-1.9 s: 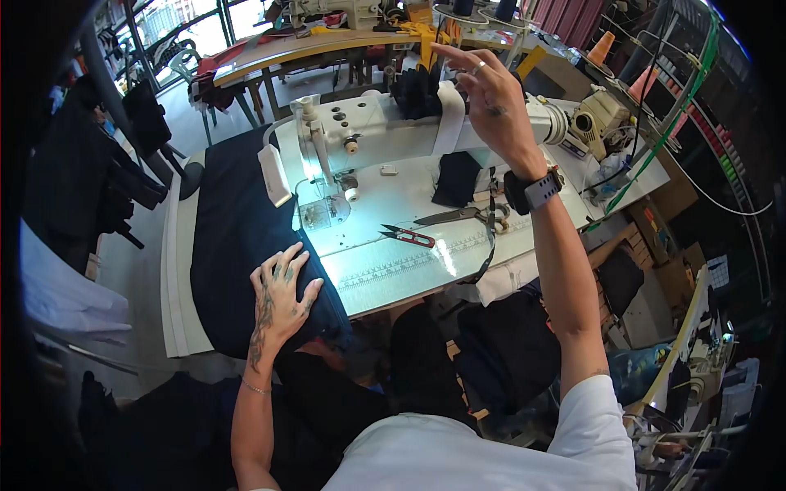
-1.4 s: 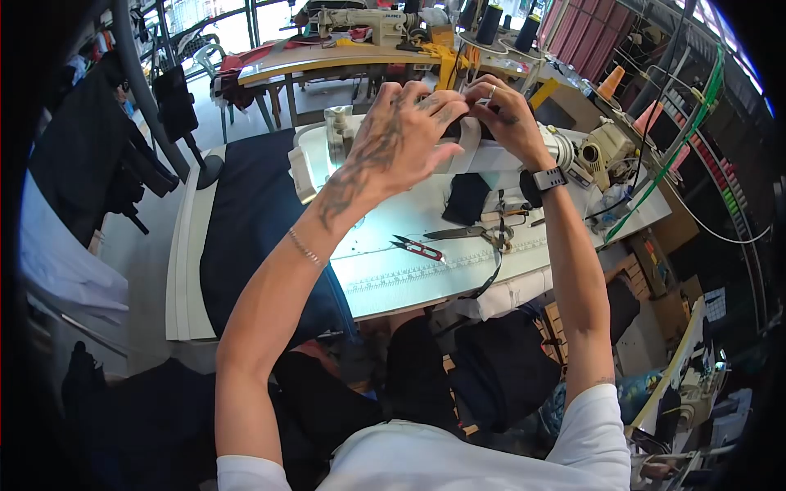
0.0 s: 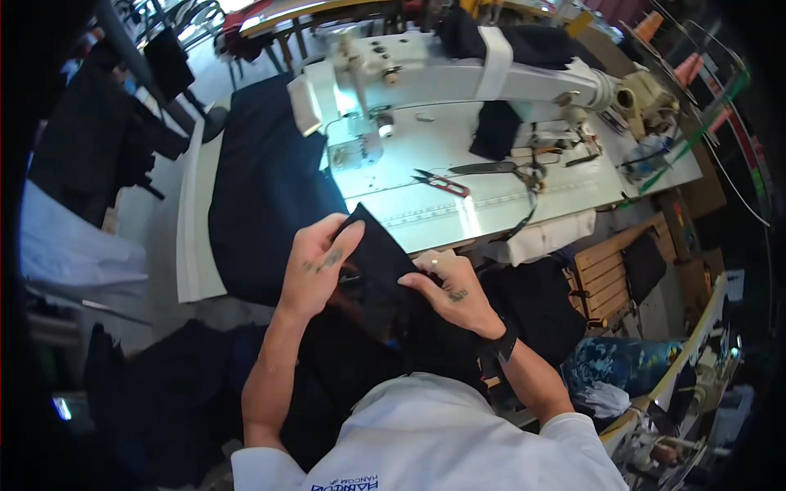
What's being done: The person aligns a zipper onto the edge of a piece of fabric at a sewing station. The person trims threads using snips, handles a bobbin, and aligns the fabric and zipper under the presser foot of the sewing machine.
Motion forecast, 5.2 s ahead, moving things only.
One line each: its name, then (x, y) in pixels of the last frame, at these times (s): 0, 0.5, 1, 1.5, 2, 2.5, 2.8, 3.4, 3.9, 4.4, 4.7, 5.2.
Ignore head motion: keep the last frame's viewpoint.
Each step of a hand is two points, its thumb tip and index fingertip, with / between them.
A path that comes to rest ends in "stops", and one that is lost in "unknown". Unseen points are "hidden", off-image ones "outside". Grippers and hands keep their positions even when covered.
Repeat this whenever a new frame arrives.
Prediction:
navy fabric panel with zipper: (264, 190) (264, 190) (276, 182) (275, 178) (292, 184) (299, 177) (303, 171) (296, 172) (291, 166) stops
dark folded fabric strip: (383, 264) (376, 240) (384, 234) (361, 242) (367, 236) (368, 237) (368, 232) hidden hidden hidden hidden hidden
left hand: (359, 224)/(368, 235) (355, 205)/(344, 193) (353, 244)/(335, 203) (313, 253)/(327, 203) (333, 270)/(363, 224) (324, 274)/(356, 236) (351, 229)/(352, 207) (352, 239)/(351, 208) (355, 237)/(353, 201) (354, 237)/(353, 202) (354, 235)/(351, 201) (355, 226)/(352, 191)
right hand: (403, 284)/(404, 262) (386, 245)/(380, 219) (396, 240)/(388, 214) (377, 247)/(366, 220) (379, 242)/(365, 208) (380, 246)/(363, 210) (380, 246)/(367, 209) (381, 246)/(365, 204) (381, 246)/(366, 204) (372, 238)/(368, 201) (372, 236)/(369, 202) (371, 221)/(367, 189)

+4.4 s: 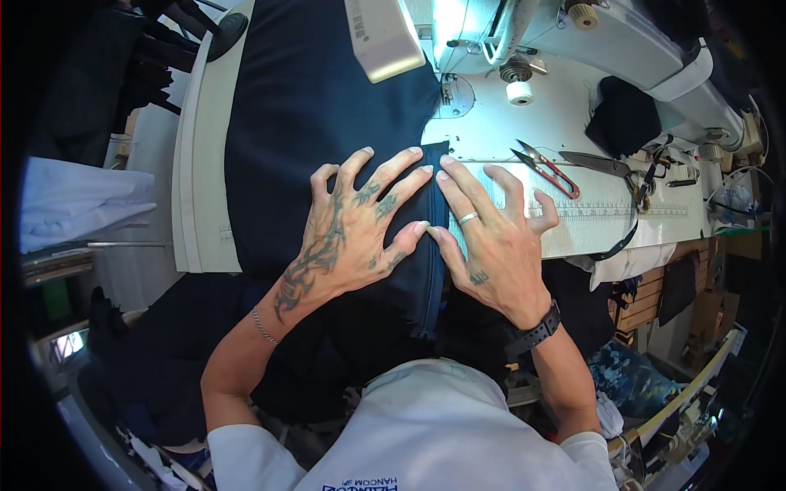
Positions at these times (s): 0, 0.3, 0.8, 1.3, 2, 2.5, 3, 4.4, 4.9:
navy fabric panel with zipper: (322, 145) (322, 144) (328, 142) (335, 136) (338, 139) (330, 129) (333, 132) (355, 122) (345, 129)
left hand: (416, 227)/(422, 173) (418, 225)/(421, 172) (420, 209)/(424, 156) (430, 169)/(432, 117) (420, 160)/(428, 111) (422, 157)/(432, 108) (424, 151)/(431, 105) (430, 225)/(454, 186) (412, 230)/(454, 191)
right hand: (442, 231)/(447, 177) (443, 229)/(448, 178) (446, 209)/(447, 158) (450, 172)/(453, 127) (448, 181)/(449, 137) (451, 179)/(451, 134) (473, 229)/(462, 185) (456, 249)/(457, 224) (457, 258)/(457, 237)

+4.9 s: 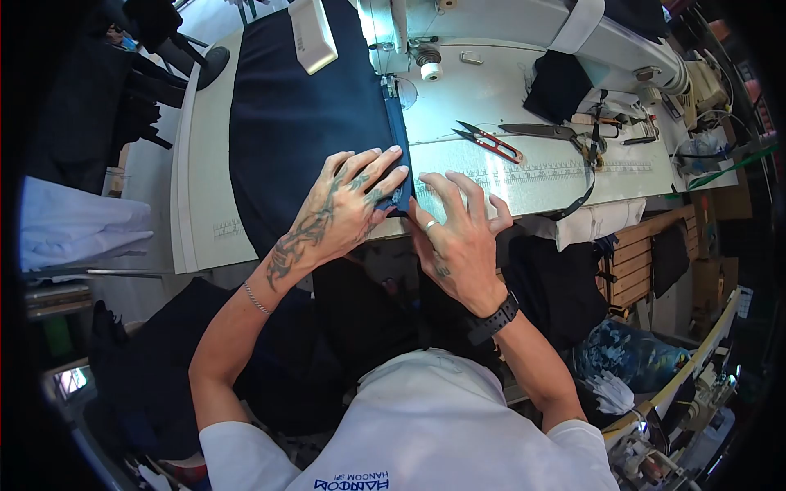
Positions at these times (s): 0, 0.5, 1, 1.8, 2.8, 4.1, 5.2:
navy fabric panel with zipper: (309, 125) (306, 125) (308, 125) (315, 142) stops
red thread snips: (491, 142) (491, 142) (491, 142) (491, 142) (491, 142) (491, 142) (570, 162)
long black label ribbon: (592, 178) (592, 178) (592, 178) (581, 175) (569, 175) (575, 169) (527, 194)
left hand: (375, 208)/(404, 167) (385, 183)/(390, 156) (396, 181)/(389, 146) (540, 265)/(546, 244) (524, 222)/(517, 226) (498, 189)/(492, 192) (478, 233)/(490, 238)
right hand: (415, 226)/(411, 206) (421, 228)/(415, 213) (425, 233)/(419, 213) (581, 210)/(574, 198) (532, 225)/(526, 213) (526, 196)/(525, 196) (551, 169)/(544, 159)

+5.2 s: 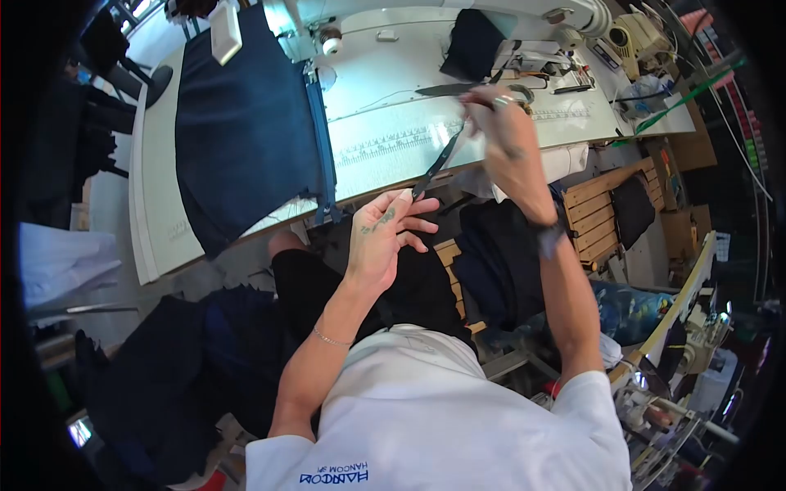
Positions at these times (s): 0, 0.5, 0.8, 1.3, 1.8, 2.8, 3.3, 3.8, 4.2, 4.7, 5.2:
red thread snips: (479, 103) (465, 184) (463, 193) (448, 226) (447, 224) (472, 213) (444, 221) (447, 224) (457, 165) (443, 136) (443, 136)
long black label ribbon: (450, 147) (458, 146) (465, 145) (470, 147) (469, 149) (466, 144) (468, 144) (469, 145) (519, 129) stops
small black label piece: hidden hidden hidden hidden hidden hidden hidden hidden (417, 206) (403, 197) (424, 192)
left hand: (403, 190)/(420, 196) (402, 197)/(419, 201) (418, 203)/(424, 205) (418, 204)/(422, 204) (422, 207)/(424, 207) (421, 210)/(424, 209) (420, 214)/(422, 215) (424, 214)/(427, 216) (406, 208)/(416, 205) (389, 205)/(391, 197) (388, 221)/(396, 220)
right hand: (464, 116)/(458, 109) (431, 183)/(435, 199) (441, 185)/(441, 196) (449, 210)/(434, 220) (445, 207)/(432, 218) (474, 205)/(458, 214) (445, 212)/(434, 223) (447, 214)/(437, 223) (449, 173)/(453, 159) (424, 183)/(418, 178) (425, 192)/(423, 192)

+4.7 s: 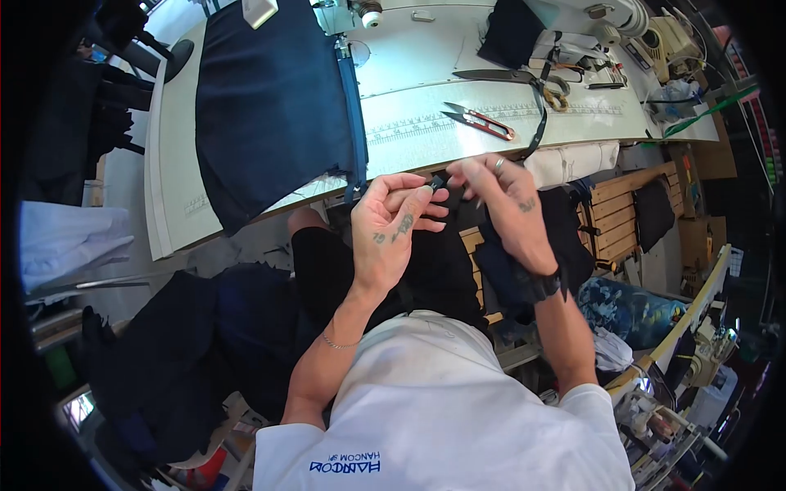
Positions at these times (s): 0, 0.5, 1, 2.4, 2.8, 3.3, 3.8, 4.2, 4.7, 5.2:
small black label piece: (438, 180) (461, 177) (442, 198) (431, 197) (425, 211) (429, 205) (430, 210) (432, 211) (430, 209) (388, 99)
left hand: (425, 188)/(426, 180) (423, 204)/(430, 204) (438, 207)/(440, 198) (418, 201)/(420, 207) (417, 208)/(414, 214) (415, 209)/(417, 209) (421, 215)/(419, 214) (423, 215)/(422, 216) (424, 211)/(422, 212) (354, 119)/(342, 112)
right hand: (462, 167)/(455, 162) (462, 177)/(460, 176) (452, 201)/(453, 203) (447, 214)/(435, 196) (432, 205)/(429, 210) (434, 201)/(433, 203) (437, 210)/(437, 210) (439, 209)/(442, 214) (436, 207)/(444, 212) (394, 98)/(407, 111)

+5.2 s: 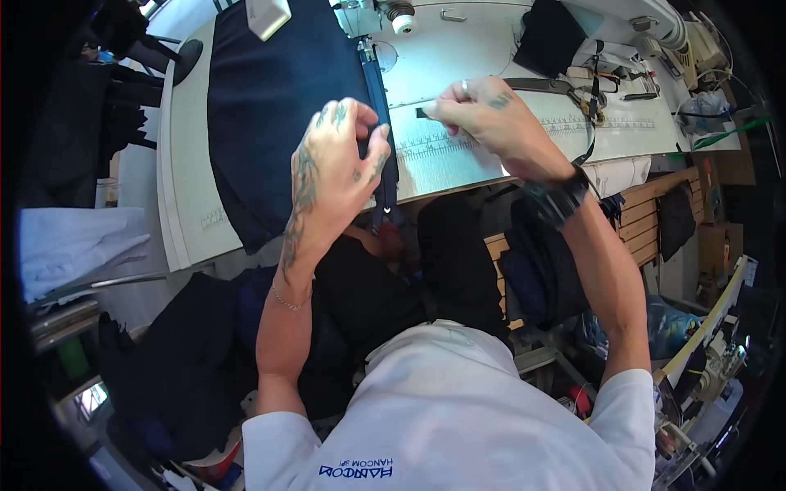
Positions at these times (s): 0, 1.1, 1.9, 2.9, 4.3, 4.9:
small black label piece: (421, 113) (391, 110) stops
left hand: (383, 135)/(370, 126) (364, 136)/(372, 119) (372, 146)/(379, 120) (377, 150)/(377, 123) stops
right hand: (428, 113)/(441, 127) (397, 106)/(408, 116) (388, 104)/(398, 118) (390, 106)/(399, 122) (414, 183)/(396, 158) (411, 203)/(394, 176)

